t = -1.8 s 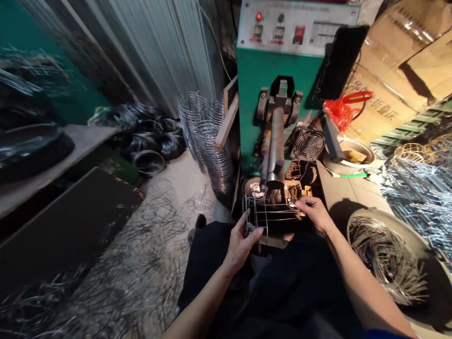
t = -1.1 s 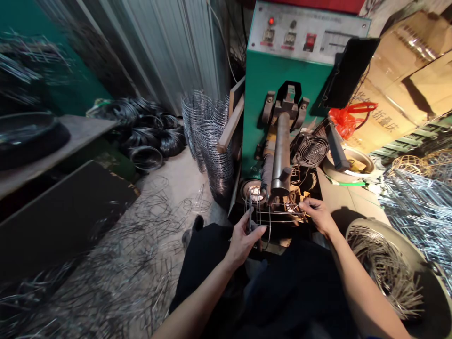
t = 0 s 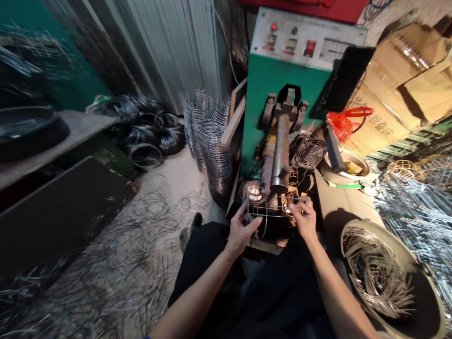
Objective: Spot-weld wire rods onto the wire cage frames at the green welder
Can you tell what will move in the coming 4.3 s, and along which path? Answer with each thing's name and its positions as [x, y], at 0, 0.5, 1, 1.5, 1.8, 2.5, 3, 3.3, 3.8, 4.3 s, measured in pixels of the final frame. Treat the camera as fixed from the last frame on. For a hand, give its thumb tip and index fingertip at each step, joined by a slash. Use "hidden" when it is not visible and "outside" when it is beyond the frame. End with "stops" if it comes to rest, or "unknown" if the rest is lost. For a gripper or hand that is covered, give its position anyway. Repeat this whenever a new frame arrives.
wire cage frame: [269, 211] [270, 208] [276, 275] [263, 301] [267, 295] [269, 271] [272, 265] [271, 265] [272, 268] [278, 283]
left hand: [261, 218]/[249, 199] [262, 213]/[249, 196] [252, 306]/[255, 288] [254, 242]/[259, 234] [257, 232]/[261, 229] [251, 210]/[256, 209] [252, 208]/[256, 207] [251, 207]/[256, 207] [251, 208]/[256, 208] [245, 236]/[242, 221]
right hand: [290, 205]/[295, 213] [291, 202]/[296, 211] [310, 244]/[304, 238] [282, 249]/[277, 239] [282, 238]/[277, 233] [282, 215]/[278, 216] [284, 212]/[277, 212] [281, 210]/[276, 211] [281, 210]/[274, 207] [300, 236]/[294, 238]

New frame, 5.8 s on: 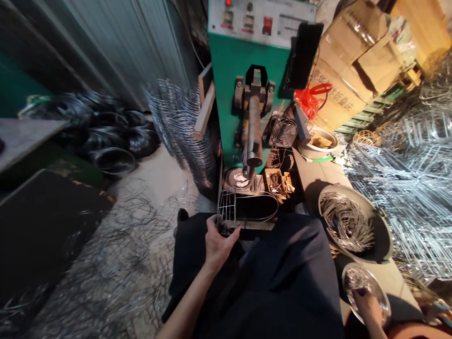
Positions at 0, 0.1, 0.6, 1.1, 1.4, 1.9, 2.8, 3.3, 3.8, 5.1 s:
wire cage frame: [244, 209] [242, 209] [241, 207] [238, 200] [237, 197] [236, 189] [265, 265] [256, 244] [247, 224] [234, 192]
left hand: [238, 226]/[222, 218] [237, 226]/[220, 217] [237, 231]/[222, 225] [234, 224]/[220, 217] [233, 220]/[219, 213] [232, 212]/[218, 206] [245, 283]/[244, 256] unknown
right hand: [353, 285]/[360, 294] [356, 270]/[364, 278] [262, 198]/[255, 197] [256, 194]/[248, 191] [255, 190]/[248, 188] [256, 180]/[258, 184] [351, 287]/[355, 293] [349, 249]/[349, 247] [277, 216]/[269, 213] [253, 191]/[248, 190]

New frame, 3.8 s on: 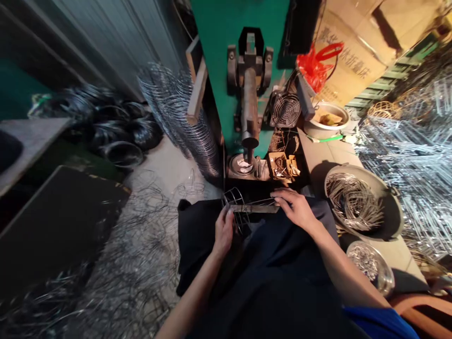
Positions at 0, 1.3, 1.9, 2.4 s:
wire cage frame: [249, 207] [233, 176] [232, 175] [234, 172]
left hand: [233, 210]/[233, 206] [211, 173]/[216, 176] [211, 170]/[214, 173] [212, 160]/[214, 167]
right hand: [278, 198]/[270, 196] [253, 174]/[247, 173] [252, 171]/[248, 171] [256, 162]/[254, 163]

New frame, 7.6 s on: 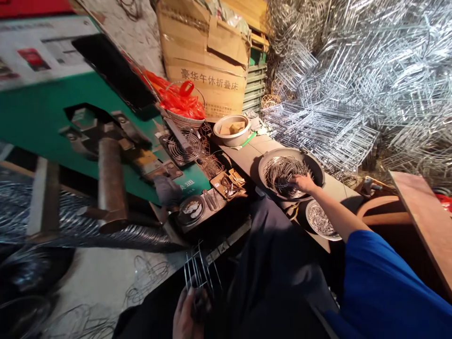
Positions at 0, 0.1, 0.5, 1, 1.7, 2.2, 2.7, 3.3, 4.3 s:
wire cage frame: [201, 273] [200, 275] [206, 271] [194, 266] [171, 264] [171, 253] [169, 243] [167, 236] [171, 230]
curved wire rod: hidden hidden hidden [279, 172] [184, 245] [180, 242] [179, 232] [177, 227] hidden
left hand: [196, 290]/[193, 286] [195, 290]/[192, 287] [203, 286]/[200, 284] [190, 282]/[188, 279] [150, 302]/[152, 283] [151, 278]/[153, 266] [145, 266]/[149, 256] [144, 256]/[148, 248] [144, 249]/[150, 242]
right hand: [291, 187]/[290, 187] [295, 186]/[294, 186] [284, 193]/[282, 193] [278, 164]/[274, 163] [193, 230]/[214, 225] [189, 225]/[209, 220] [187, 216]/[207, 212] [184, 211]/[205, 206] [182, 205]/[200, 204]

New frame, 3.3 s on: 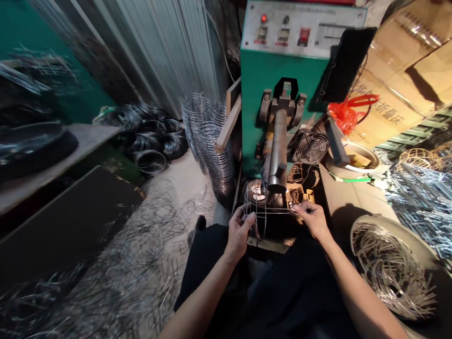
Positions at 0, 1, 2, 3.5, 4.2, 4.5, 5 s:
wire cage frame: [268, 211] [275, 210] hidden [266, 224] [268, 217] stops
curved wire rod: hidden hidden [400, 271] [274, 214] [275, 209] [276, 208] hidden
right hand: [293, 206]/[307, 217] [296, 200]/[305, 211] [396, 266]/[395, 264] [293, 213]/[309, 225] [293, 207]/[308, 218] [294, 204]/[309, 216] [295, 203]/[310, 214]

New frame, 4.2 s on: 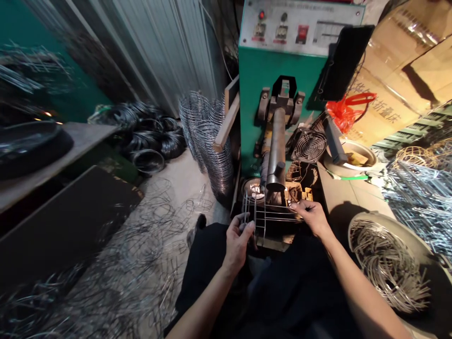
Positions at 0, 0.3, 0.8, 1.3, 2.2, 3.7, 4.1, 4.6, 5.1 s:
wire cage frame: [267, 215] [268, 215] [269, 214] [272, 240] [270, 234] [272, 213] [269, 213] [269, 206] [270, 203]
left hand: [253, 223]/[248, 215] [254, 220]/[249, 213] [255, 217]/[251, 211] [243, 249]/[239, 220] [257, 248]/[250, 228] [260, 221]/[252, 204] [257, 222]/[251, 206] [257, 213]/[250, 198] [260, 207]/[253, 194]
right hand: [292, 205]/[307, 216] [292, 202]/[307, 213] [294, 201]/[308, 212] [308, 230]/[312, 237] [300, 224]/[309, 234] [299, 197]/[306, 202] [294, 207]/[298, 216] [289, 199]/[297, 207] [290, 196]/[298, 203]

